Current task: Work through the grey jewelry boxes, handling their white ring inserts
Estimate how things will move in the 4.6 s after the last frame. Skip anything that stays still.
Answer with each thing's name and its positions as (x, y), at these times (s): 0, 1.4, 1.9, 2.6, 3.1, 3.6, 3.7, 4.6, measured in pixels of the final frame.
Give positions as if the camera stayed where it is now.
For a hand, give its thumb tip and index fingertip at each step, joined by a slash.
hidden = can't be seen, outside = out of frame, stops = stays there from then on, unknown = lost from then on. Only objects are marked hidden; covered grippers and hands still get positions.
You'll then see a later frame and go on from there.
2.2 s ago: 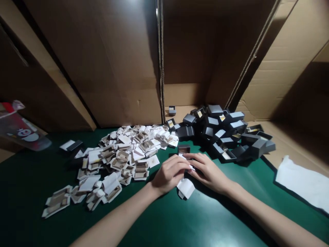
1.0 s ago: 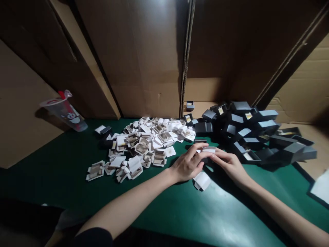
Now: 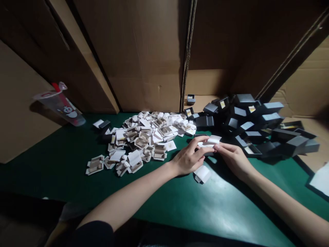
grey jewelry box: (206, 150) (203, 147) (203, 145) (203, 142) (206, 139) (206, 139) (205, 139) (207, 141)
white ring insert: (211, 142) (210, 143) (217, 140) (216, 148) hidden hidden hidden (217, 145)
left hand: (203, 156)/(214, 151) (204, 154)/(212, 151) (204, 153)/(210, 146) (201, 152)/(206, 153) (201, 153)/(207, 152) (201, 154)/(208, 153) (201, 154)/(207, 152) (174, 134)/(177, 128)
right hand: (216, 147)/(214, 150) (213, 149)/(212, 152) (216, 144)/(215, 142) (221, 143)/(218, 143) (217, 151)/(207, 147) (215, 152)/(204, 147) (213, 153)/(204, 148) (212, 155)/(205, 149)

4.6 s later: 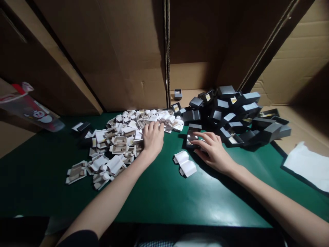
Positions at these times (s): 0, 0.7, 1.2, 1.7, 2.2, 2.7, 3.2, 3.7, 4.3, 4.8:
grey jewelry box: (193, 137) (193, 137) (193, 137) (193, 136) (193, 135) (195, 140) (195, 144) stops
white ring insert: (203, 139) (206, 148) (198, 136) (204, 137) (198, 140) (198, 138) (194, 140) stops
small white card: hidden (184, 132) (176, 136) (166, 138) stops
left hand: (161, 133)/(164, 126) (183, 134)/(183, 132) (176, 134)/(176, 125) (192, 153)/(195, 150) (190, 150)/(194, 147) (189, 151)/(191, 152) (189, 150)/(191, 152) (190, 150)/(192, 151) (191, 150)/(193, 150) (190, 148)/(190, 149)
right hand: (198, 149)/(192, 144) (200, 151)/(191, 146) (204, 141)/(200, 139) (207, 138)/(210, 132) (204, 140)/(203, 139) (208, 141)/(198, 139) (207, 143)/(196, 142) (206, 144)/(196, 141) (208, 146)/(194, 135) (206, 147)/(192, 137)

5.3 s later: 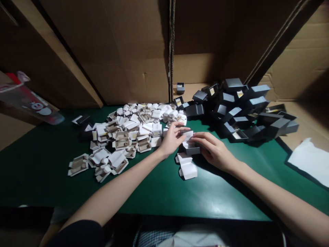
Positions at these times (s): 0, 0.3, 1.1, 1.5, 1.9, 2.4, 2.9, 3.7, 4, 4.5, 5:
grey jewelry box: (192, 145) (191, 146) (190, 148) (190, 146) (189, 147) (189, 147) (189, 147) (191, 138) stops
white ring insert: (189, 139) (189, 142) (187, 146) (188, 147) (187, 147) (187, 147) (187, 147) (189, 134) (189, 134) (189, 136) hidden
white ring insert: hidden hidden hidden hidden hidden hidden (175, 121) (175, 119) (177, 119) (190, 116) (205, 131)
left hand: (188, 135)/(183, 127) (187, 139)/(187, 132) (185, 142)/(192, 133) (188, 140)/(186, 128) (185, 140)/(188, 132) (185, 140)/(189, 132) (184, 140)/(190, 132) (171, 132)/(178, 120) (173, 132)/(178, 124) (181, 135)/(192, 127) (188, 146)/(199, 142)
right hand: (202, 146)/(190, 141) (202, 148)/(188, 143) (201, 151)/(188, 147) (202, 150)/(187, 145) (199, 152)/(186, 145) (199, 153)/(186, 146) (199, 152)/(187, 146) (200, 148)/(191, 138) (200, 148)/(191, 138) (202, 145)/(192, 137) (207, 143)/(214, 123)

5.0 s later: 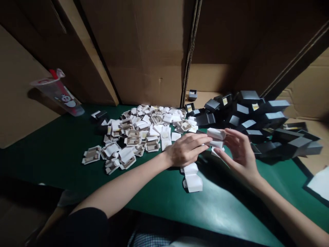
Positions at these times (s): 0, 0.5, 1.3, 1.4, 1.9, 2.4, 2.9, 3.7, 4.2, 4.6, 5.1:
grey jewelry box: (204, 146) (204, 146) (204, 146) (204, 146) (204, 146) (204, 146) (209, 140) (194, 131) (196, 132) (196, 133) (199, 135)
white ring insert: hidden hidden hidden hidden hidden hidden hidden (190, 136) (194, 137) (194, 139) (199, 139)
white ring insert: (216, 139) (205, 148) (209, 150) (209, 150) (208, 151) (205, 148) (212, 152) (208, 162) (209, 148) (212, 144) (214, 140)
left hand: (197, 152)/(209, 149) (204, 155)/(206, 138) (205, 154)/(206, 141) (205, 154)/(207, 141) (204, 156)/(200, 143) (199, 147)/(199, 144) (202, 157)/(209, 149) (191, 140)/(196, 136) (193, 142)/(199, 139) (193, 143)/(198, 143) (195, 146)/(201, 147)
right hand: (217, 151)/(226, 132) (210, 156)/(212, 142) (210, 156)/(208, 143) (210, 156)/(208, 143) (210, 157)/(210, 147) (212, 155)/(209, 150) (213, 150)/(215, 151) (215, 163)/(207, 162) (212, 147)/(208, 142) (216, 143)/(216, 144) (209, 147)/(214, 142)

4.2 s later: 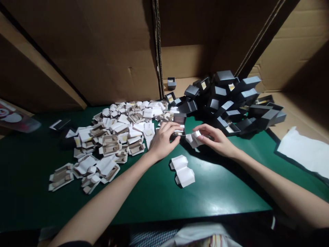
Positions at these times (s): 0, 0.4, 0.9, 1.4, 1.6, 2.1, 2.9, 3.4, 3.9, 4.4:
grey jewelry box: (179, 126) (180, 126) (183, 128) (186, 129) (186, 129) (187, 127) (190, 128) stops
white ring insert: (178, 130) (179, 132) (184, 131) (186, 132) (186, 132) hidden hidden hidden hidden hidden
white ring insert: (195, 139) (197, 134) (198, 130) (199, 132) (198, 133) (197, 131) (191, 137) (189, 137) (192, 131) (189, 136)
left hand: (178, 136)/(183, 131) (179, 137)/(183, 135) (181, 139)/(187, 139) (182, 141)/(190, 140) (181, 141)/(190, 140) (182, 140)/(188, 140) (184, 142)/(185, 134) (184, 143)/(187, 132) (181, 140)/(187, 127) (182, 141)/(188, 129)
right hand: (197, 138)/(193, 132) (200, 132)/(201, 133) (195, 137)/(199, 131) (198, 134)/(196, 133) (197, 137)/(195, 132) (198, 137)/(198, 132) (192, 145)/(193, 138) (194, 144)/(191, 136) (198, 137)/(195, 131) (193, 142)/(190, 135)

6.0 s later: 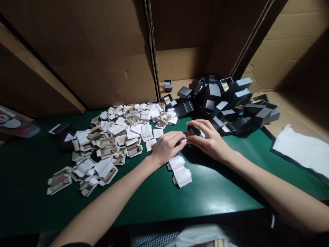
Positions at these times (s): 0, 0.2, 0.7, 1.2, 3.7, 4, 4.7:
grey jewelry box: (193, 134) (193, 134) (192, 133) (192, 134) hidden (180, 128) (175, 133)

